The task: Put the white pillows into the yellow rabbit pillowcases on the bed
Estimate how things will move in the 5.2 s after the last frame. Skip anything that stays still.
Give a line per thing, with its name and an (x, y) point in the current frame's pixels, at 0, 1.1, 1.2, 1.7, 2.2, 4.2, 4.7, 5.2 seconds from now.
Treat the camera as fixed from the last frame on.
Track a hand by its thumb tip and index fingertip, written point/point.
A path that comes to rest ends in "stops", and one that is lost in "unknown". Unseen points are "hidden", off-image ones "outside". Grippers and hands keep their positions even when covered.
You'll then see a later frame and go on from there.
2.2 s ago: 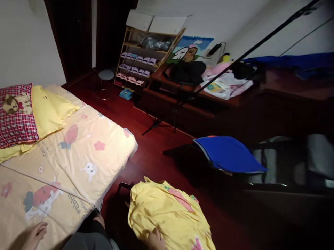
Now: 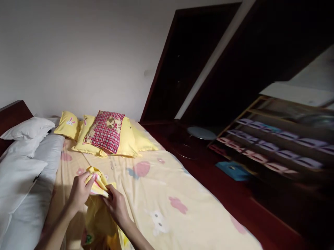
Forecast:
yellow rabbit pillowcase: (99, 208) (83, 210) (88, 201) (118, 227) (135, 225) (88, 191) (86, 181) (91, 184)
left hand: (96, 175)/(90, 185) (59, 175)/(54, 176) (48, 181)/(43, 183) (96, 243)/(92, 241) (116, 209)/(114, 210) (35, 152)/(39, 147) (32, 151)/(33, 156) (36, 158)/(35, 159)
right hand: (102, 197)/(102, 192) (117, 200)/(111, 193) (124, 203)/(120, 194) (132, 203)/(125, 199) (156, 220)/(146, 210) (123, 171)/(120, 173) (139, 173)/(141, 174) (154, 149)/(152, 150)

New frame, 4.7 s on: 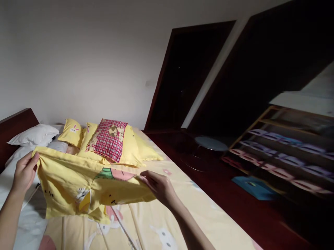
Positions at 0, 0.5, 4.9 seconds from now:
yellow rabbit pillowcase: (86, 184) (90, 187) (107, 231)
left hand: (39, 153)/(39, 158) (42, 160)/(40, 161) (95, 244)/(96, 229)
right hand: (137, 179)/(139, 182) (151, 156)/(150, 158) (104, 244)/(99, 229)

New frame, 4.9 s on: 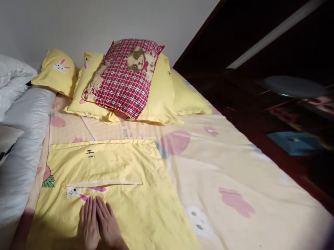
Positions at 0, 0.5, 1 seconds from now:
left hand: (91, 214)/(92, 201) (79, 219)/(79, 207) (63, 218)/(62, 202)
right hand: (102, 216)/(97, 202) (131, 222)/(128, 207) (177, 227)/(180, 211)

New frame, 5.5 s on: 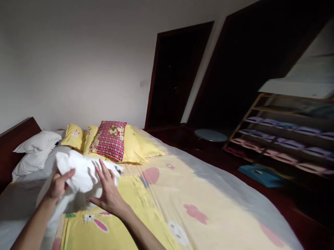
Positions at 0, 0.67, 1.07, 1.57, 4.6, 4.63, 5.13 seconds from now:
yellow rabbit pillowcase: (115, 224) (115, 224) (115, 224) (115, 224) (96, 207) (96, 206) (98, 205)
white pillow: (78, 184) (115, 212) (125, 221) (127, 214) (138, 216) stops
right hand: (88, 195)/(95, 166) (108, 211)/(103, 211) (111, 204)/(109, 185) (108, 203)/(102, 188) (107, 227)/(100, 221) (107, 229)/(100, 222) (107, 233)/(100, 221)

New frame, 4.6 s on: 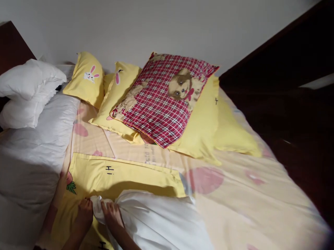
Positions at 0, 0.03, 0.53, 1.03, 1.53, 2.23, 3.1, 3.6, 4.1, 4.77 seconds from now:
yellow rabbit pillowcase: (99, 191) (99, 191) (104, 182) (104, 183) (104, 188) (113, 190) (105, 185) (112, 186) (112, 187) (105, 187)
white pillow: (159, 224) (159, 224) (158, 216) (162, 222) (159, 225) (167, 233) (160, 225) (149, 223) (152, 225) (152, 225)
left hand: (89, 207)/(92, 202) (89, 207)/(92, 202) (93, 195)/(93, 189) (88, 194)/(91, 194) (91, 194)/(94, 189) (96, 193)/(96, 196) (100, 196)/(100, 198) (102, 199)/(103, 200) (105, 200)/(107, 200) (94, 209)/(94, 204)
right hand: (109, 212)/(101, 201) (109, 214)/(101, 202) (108, 216)/(101, 198) (110, 212)/(104, 196) (101, 212)/(98, 209) (106, 205)/(101, 200) (125, 219)/(124, 193) (108, 202)/(104, 196) (118, 233)/(111, 219) (114, 223)/(108, 206)

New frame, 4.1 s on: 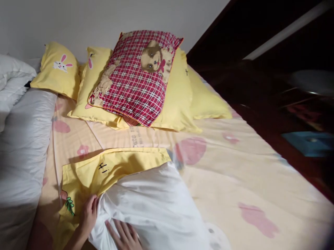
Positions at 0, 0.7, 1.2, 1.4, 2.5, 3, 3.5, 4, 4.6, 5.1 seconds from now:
yellow rabbit pillowcase: (94, 181) (86, 178) (84, 191) (84, 196) (88, 201) (95, 192) (89, 192) (92, 188) (93, 189) (93, 193)
white pillow: (149, 212) (148, 212) (148, 204) (148, 202) (147, 217) (153, 222) (146, 215) (143, 219) (143, 216) (130, 213)
left hand: (96, 198)/(99, 198) (84, 213)/(85, 206) unknown
right hand: (116, 232)/(105, 218) (110, 222)/(100, 203) (112, 223)/(97, 217) (109, 213)/(100, 202) (116, 216)/(112, 184) (117, 225)/(104, 209) (99, 205)/(91, 195) (120, 220)/(113, 197) (118, 209)/(108, 192) (143, 229)/(140, 208)

